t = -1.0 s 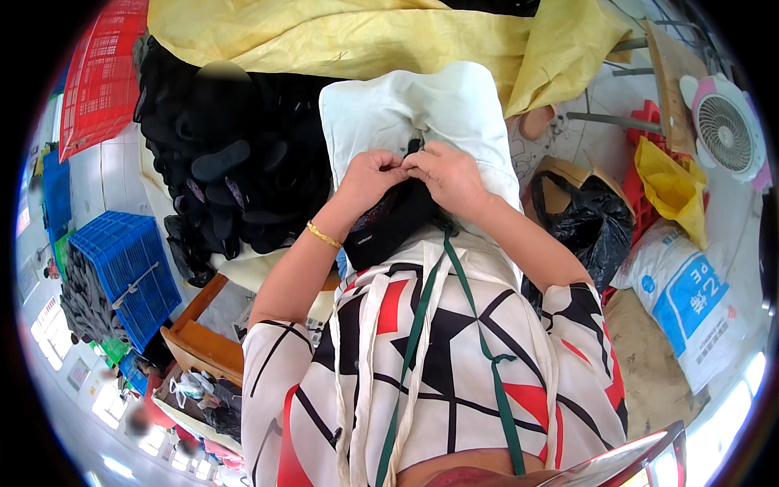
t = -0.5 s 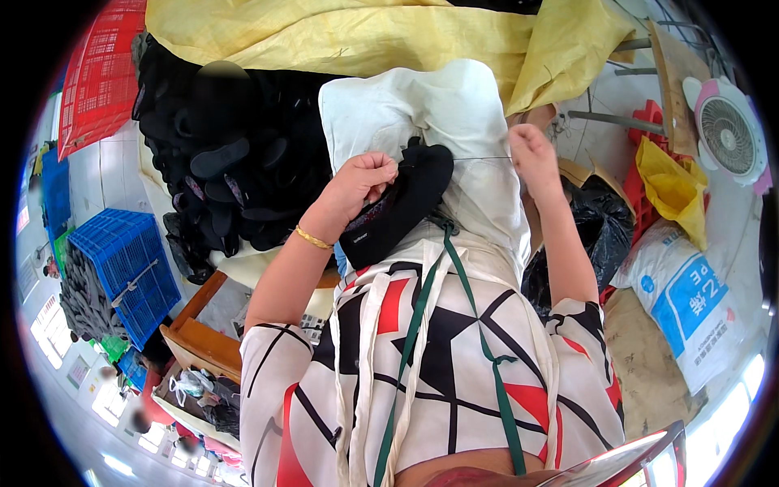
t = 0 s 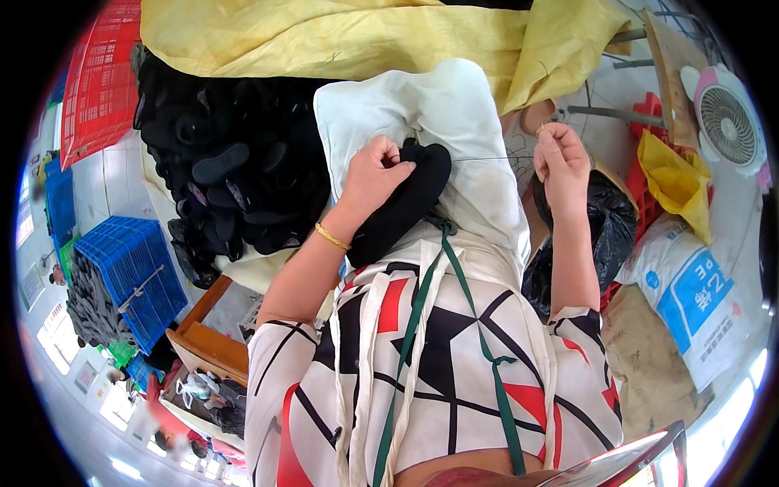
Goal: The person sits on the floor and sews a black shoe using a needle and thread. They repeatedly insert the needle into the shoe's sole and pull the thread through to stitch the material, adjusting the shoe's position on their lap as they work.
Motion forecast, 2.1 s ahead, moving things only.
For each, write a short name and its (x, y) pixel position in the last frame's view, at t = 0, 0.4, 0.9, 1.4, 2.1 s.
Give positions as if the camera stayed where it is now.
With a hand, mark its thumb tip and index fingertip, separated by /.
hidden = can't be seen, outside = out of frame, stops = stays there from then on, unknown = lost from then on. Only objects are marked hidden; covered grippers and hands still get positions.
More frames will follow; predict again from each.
sewing needle with black thread: (538, 134) (487, 147) (423, 167) (400, 167) (501, 135)
left hand: (410, 168)/(391, 165) (415, 165)/(400, 160) (407, 174)/(404, 180) (408, 169)/(406, 174) (411, 169)/(407, 166)
right hand: (547, 133)/(544, 134) (580, 323)/(571, 325) (436, 173)/(436, 169) (412, 167)/(416, 165) (511, 115)/(510, 120)

